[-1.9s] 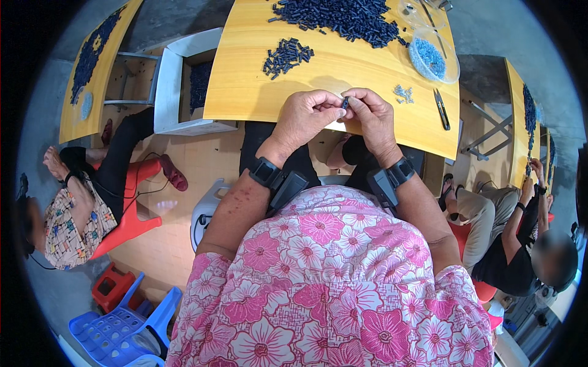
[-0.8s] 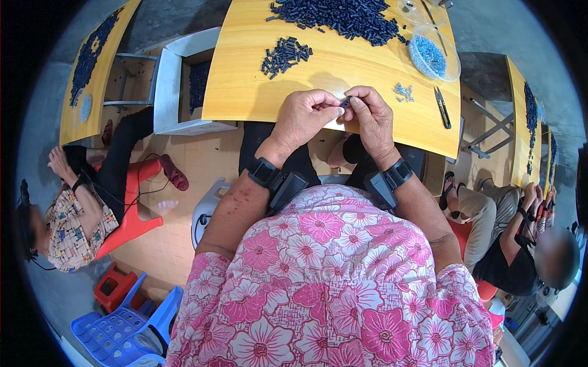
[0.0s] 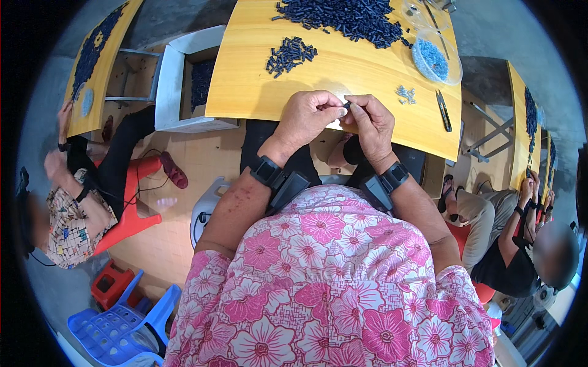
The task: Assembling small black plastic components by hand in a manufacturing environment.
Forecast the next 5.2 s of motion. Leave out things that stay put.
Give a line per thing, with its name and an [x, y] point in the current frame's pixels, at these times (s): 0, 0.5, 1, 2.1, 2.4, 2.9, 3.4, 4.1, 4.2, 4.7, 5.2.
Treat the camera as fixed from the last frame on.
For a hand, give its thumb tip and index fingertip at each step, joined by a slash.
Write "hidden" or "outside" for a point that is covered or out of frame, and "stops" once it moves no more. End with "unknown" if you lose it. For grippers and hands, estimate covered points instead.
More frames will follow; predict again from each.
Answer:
small black plastic housing: [346, 106] [347, 103] [345, 106] [339, 97] [338, 98] [342, 103] [342, 107] [341, 108] [341, 108] [342, 106] [461, 156]
left hand: [339, 111]/[340, 110] [339, 110]/[339, 109] [339, 111]/[339, 110] [335, 101]/[336, 97] [335, 102]/[336, 99] [346, 116]/[344, 95] [350, 121]/[345, 102] [349, 120]/[347, 101] [348, 120]/[346, 101] [347, 123]/[348, 94] [330, 116]/[339, 94]
right hand: [352, 108]/[346, 102] [353, 108]/[347, 96] [349, 111]/[345, 101] [344, 92]/[338, 109] [343, 94]/[337, 110] [343, 107]/[338, 100] [341, 114]/[338, 99] [341, 115]/[336, 101] [341, 115]/[337, 100] [342, 113]/[341, 98] [455, 160]/[459, 149]

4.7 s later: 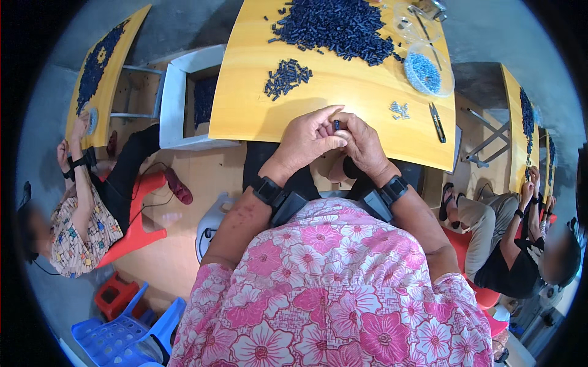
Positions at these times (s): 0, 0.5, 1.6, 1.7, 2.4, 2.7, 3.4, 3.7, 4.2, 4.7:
small black plastic housing: [336, 125] [455, 165] hidden hidden hidden hidden hidden hidden hidden hidden
small black plastic housing: hidden hidden hidden hidden [357, 85] [344, 109] [341, 116] [339, 116] [336, 118] [335, 120]
left hand: [342, 141]/[342, 113] [326, 135]/[334, 113] [331, 140]/[340, 122] [331, 140]/[341, 122] [332, 136]/[339, 119] [331, 127]/[331, 115] [332, 126]/[333, 118] [332, 125]/[332, 114] [332, 121]/[330, 116] [331, 127]/[328, 121]
right hand: [337, 131]/[335, 117] [449, 169]/[452, 159] [378, 78]/[373, 68] [378, 74]/[373, 64] [358, 86]/[359, 83] [343, 118]/[343, 113] [344, 120]/[345, 112] [344, 120]/[344, 112] [343, 120]/[341, 111] [341, 120]/[337, 118]

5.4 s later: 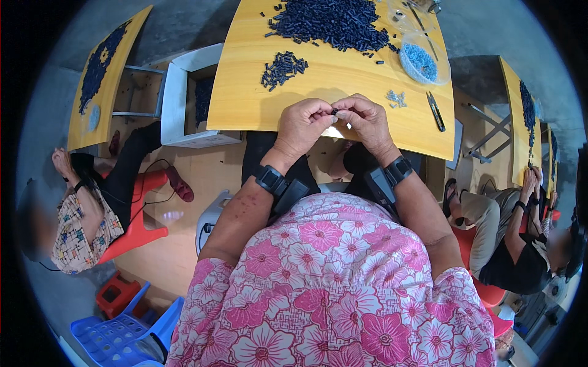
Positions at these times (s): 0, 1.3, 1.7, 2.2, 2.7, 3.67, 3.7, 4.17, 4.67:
right hand: [340, 114]/[335, 109] [399, 112]/[397, 106] [398, 111]/[397, 106] [400, 114]/[400, 110] [395, 116]/[396, 113] [345, 117]/[348, 115] [345, 117]/[349, 114] [344, 116]/[346, 104] [343, 116]/[344, 102]

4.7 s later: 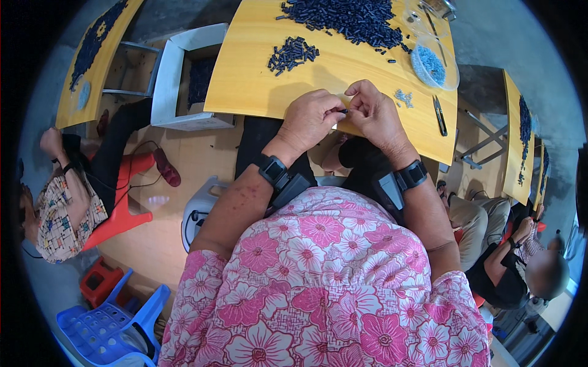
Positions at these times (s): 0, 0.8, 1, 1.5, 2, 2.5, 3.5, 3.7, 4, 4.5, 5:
small black plastic housing: [343, 111] [344, 106] [344, 105] [344, 111] [343, 112] [342, 112] [340, 106] [338, 105] [339, 118] [360, 131] [386, 169]
thin black plastic plug: hidden hidden hidden hidden hidden [320, 57] [365, 87] [369, 91] [374, 100] [396, 125] [407, 164]
left hand: [338, 115]/[338, 109] [339, 112]/[338, 108] [339, 110]/[338, 107] [341, 115]/[338, 111] [340, 117]/[338, 113] [338, 117]/[339, 112] [338, 112]/[334, 107] [338, 110]/[333, 105] [339, 125]/[336, 121] [358, 139]/[357, 135] [376, 177]/[379, 170]
right hand: [349, 109]/[352, 95] [350, 113]/[348, 102] [348, 115]/[345, 106] [353, 93]/[350, 86] [319, 60]/[318, 49] [325, 62]/[324, 53] [362, 96]/[361, 92] [365, 101]/[365, 98] [378, 95]/[372, 100] [400, 122]/[391, 116] [416, 162]/[412, 157]

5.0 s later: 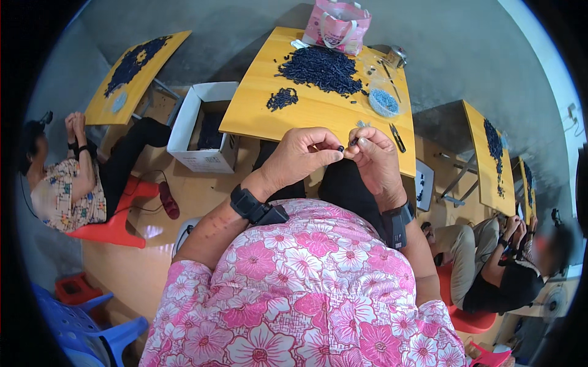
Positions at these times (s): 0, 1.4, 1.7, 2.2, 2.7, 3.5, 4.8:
small black plastic housing: [341, 149] [336, 151] [335, 151] [330, 147] [331, 152] [328, 154] [326, 156]
thin black plastic plug: [355, 142] [340, 146] [337, 145] [333, 142] [332, 147] [330, 149] [327, 151]
left hand: [335, 155]/[336, 151] [332, 159]/[333, 156] [332, 158]/[333, 155] [329, 153]/[331, 154] [329, 159]/[330, 161] [325, 161]/[326, 160] [323, 163]/[324, 162]
right hand: [361, 141]/[356, 136] [347, 147]/[345, 145] [346, 147]/[341, 144] [343, 148]/[335, 134] [338, 147]/[328, 143] [336, 150]/[327, 145] [332, 151]/[325, 147]

